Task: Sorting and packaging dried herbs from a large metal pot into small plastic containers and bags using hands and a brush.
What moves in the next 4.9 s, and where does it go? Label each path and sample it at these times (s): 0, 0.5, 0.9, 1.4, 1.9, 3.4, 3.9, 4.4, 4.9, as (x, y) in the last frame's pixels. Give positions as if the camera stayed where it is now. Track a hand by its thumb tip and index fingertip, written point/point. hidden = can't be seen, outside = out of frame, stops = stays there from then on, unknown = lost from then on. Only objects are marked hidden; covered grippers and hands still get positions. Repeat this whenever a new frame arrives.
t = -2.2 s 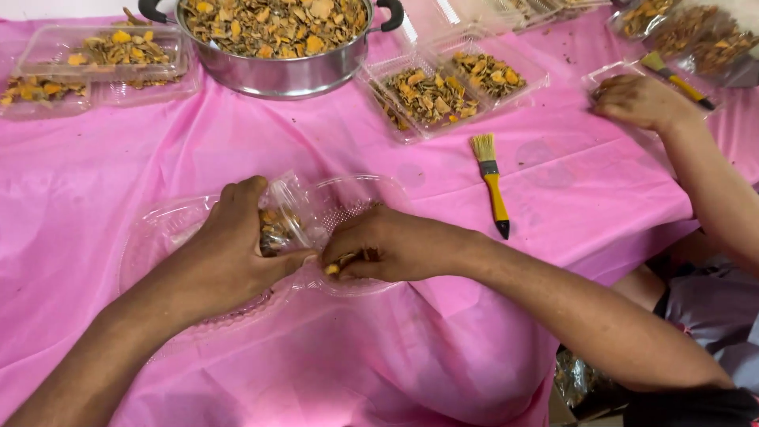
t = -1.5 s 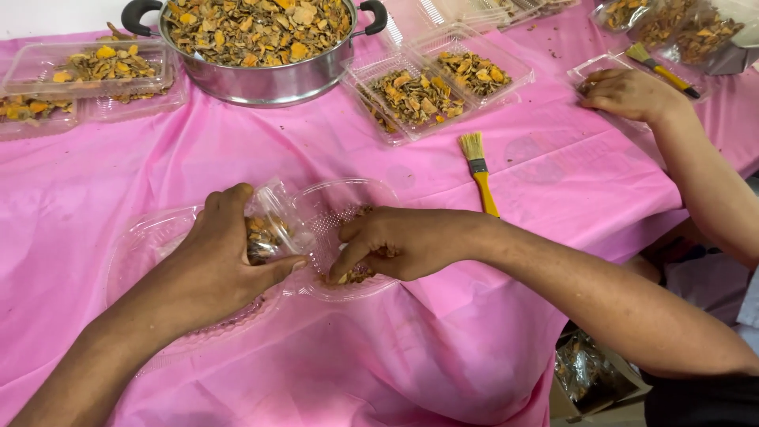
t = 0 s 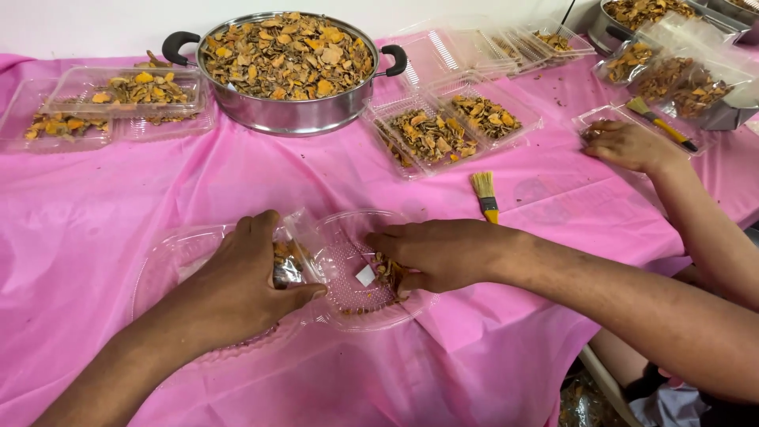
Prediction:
small clear zip bag: (293, 255) (291, 250) (293, 250) (320, 245) (309, 232) (311, 246) stops
small heap of dried herb pieces: (388, 270) (381, 269) (378, 266) (360, 224) (391, 268) (395, 267) (396, 268) (390, 265) (382, 273)
left hand: (319, 294)/(291, 239) (317, 289)/(296, 232) (320, 280)/(287, 238) (344, 272)/(314, 232) (336, 256)/(303, 217) (333, 283)/(299, 234) (331, 286)/(297, 242) (329, 289)/(295, 239) (331, 282)/(293, 248)
right hand: (402, 283)/(365, 240) (386, 271)/(373, 256) (392, 262)/(379, 267) (379, 233)/(367, 237) (335, 205)/(311, 216) (401, 300)/(355, 255) (400, 301)/(344, 249) (399, 276)/(379, 259) (412, 268)/(404, 279)

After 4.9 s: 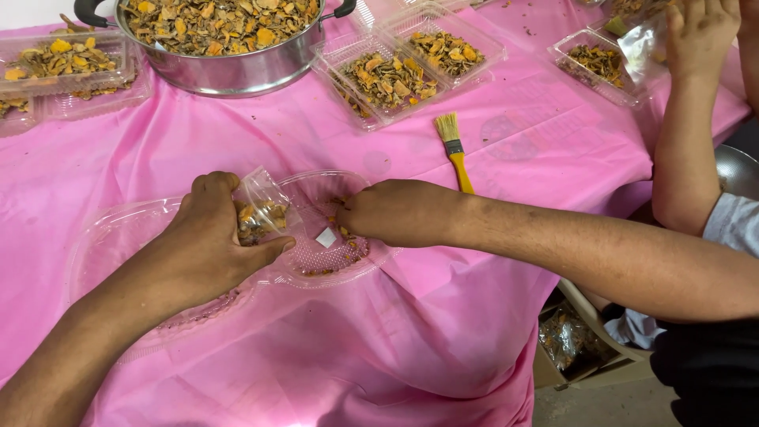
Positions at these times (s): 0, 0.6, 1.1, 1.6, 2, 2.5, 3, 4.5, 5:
small clear zip bag: (261, 212) (264, 207) (244, 200) (255, 211) stops
small heap of dried herb pieces: (344, 228) (297, 180) (346, 226) (349, 228) (353, 222) (352, 222) hidden (345, 222) (344, 216)
left hand: (287, 243)/(246, 212) (292, 235)/(250, 211) (280, 230)/(235, 181) (284, 235)/(249, 204) (285, 238)/(250, 210) (285, 243)/(248, 209) (288, 243)/(251, 199) (283, 239)/(239, 224) (286, 243)/(243, 219)
right hand: (376, 220)/(369, 232) (298, 196)/(298, 201) (274, 150)/(269, 160) (351, 246)/(335, 240) (351, 256)/(313, 214) (358, 222)/(338, 212) (372, 214)/(354, 215) (368, 245)/(351, 228) (355, 212)/(353, 212)

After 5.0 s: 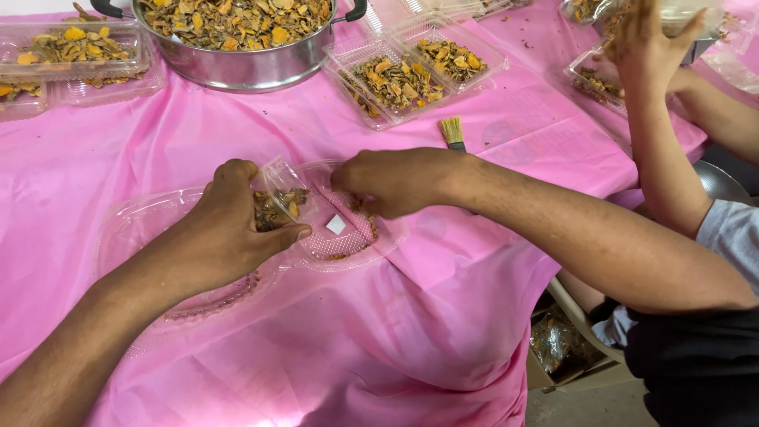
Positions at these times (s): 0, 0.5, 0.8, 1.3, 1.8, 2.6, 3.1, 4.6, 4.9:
small clear zip bag: (279, 199) (276, 201) (276, 203) (279, 203) (278, 205) (267, 205) (272, 207) (234, 189) (240, 185)
small heap of dried herb pieces: (358, 206) hidden hidden hidden hidden (282, 201) hidden hidden hidden
left hand: (304, 229)/(262, 204) (298, 230)/(261, 194) (298, 230)/(261, 199) (305, 234)/(264, 200) (303, 236)/(263, 186) (298, 233)/(261, 195) (299, 236)/(265, 201) (273, 212)/(221, 161) (282, 212)/(229, 160)
right hand: (367, 204)/(365, 204) (389, 223)/(373, 228) (379, 220)/(348, 220) (383, 223)/(387, 229) (392, 222)/(385, 234) (295, 189)/(276, 205) (381, 228)/(381, 222) (339, 179)/(274, 165) (375, 225)/(346, 207)

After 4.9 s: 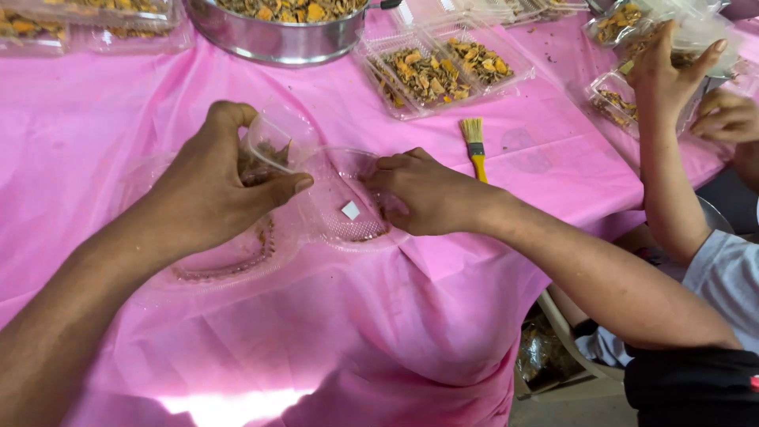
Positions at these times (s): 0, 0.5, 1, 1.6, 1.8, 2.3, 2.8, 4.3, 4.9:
small clear zip bag: (270, 149) (280, 152) (288, 157) (305, 170) (363, 254) (362, 299) (348, 301) (343, 321) (416, 387)
left hand: (310, 182)/(260, 123) (312, 188)/(270, 133) (319, 191)/(279, 134) (349, 170)/(278, 93) (315, 206)/(294, 222) (343, 263)/(333, 277) (328, 276)/(330, 281) (305, 310)/(336, 292) (422, 379)/(402, 390)
right hand: (391, 210)/(364, 189) (396, 215)/(396, 222) (341, 134)/(342, 134) (344, 206)/(351, 157) (411, 224)/(411, 208) (392, 290)/(379, 247) (368, 280)/(372, 219) (371, 288)/(411, 297) (416, 376)/(436, 371)

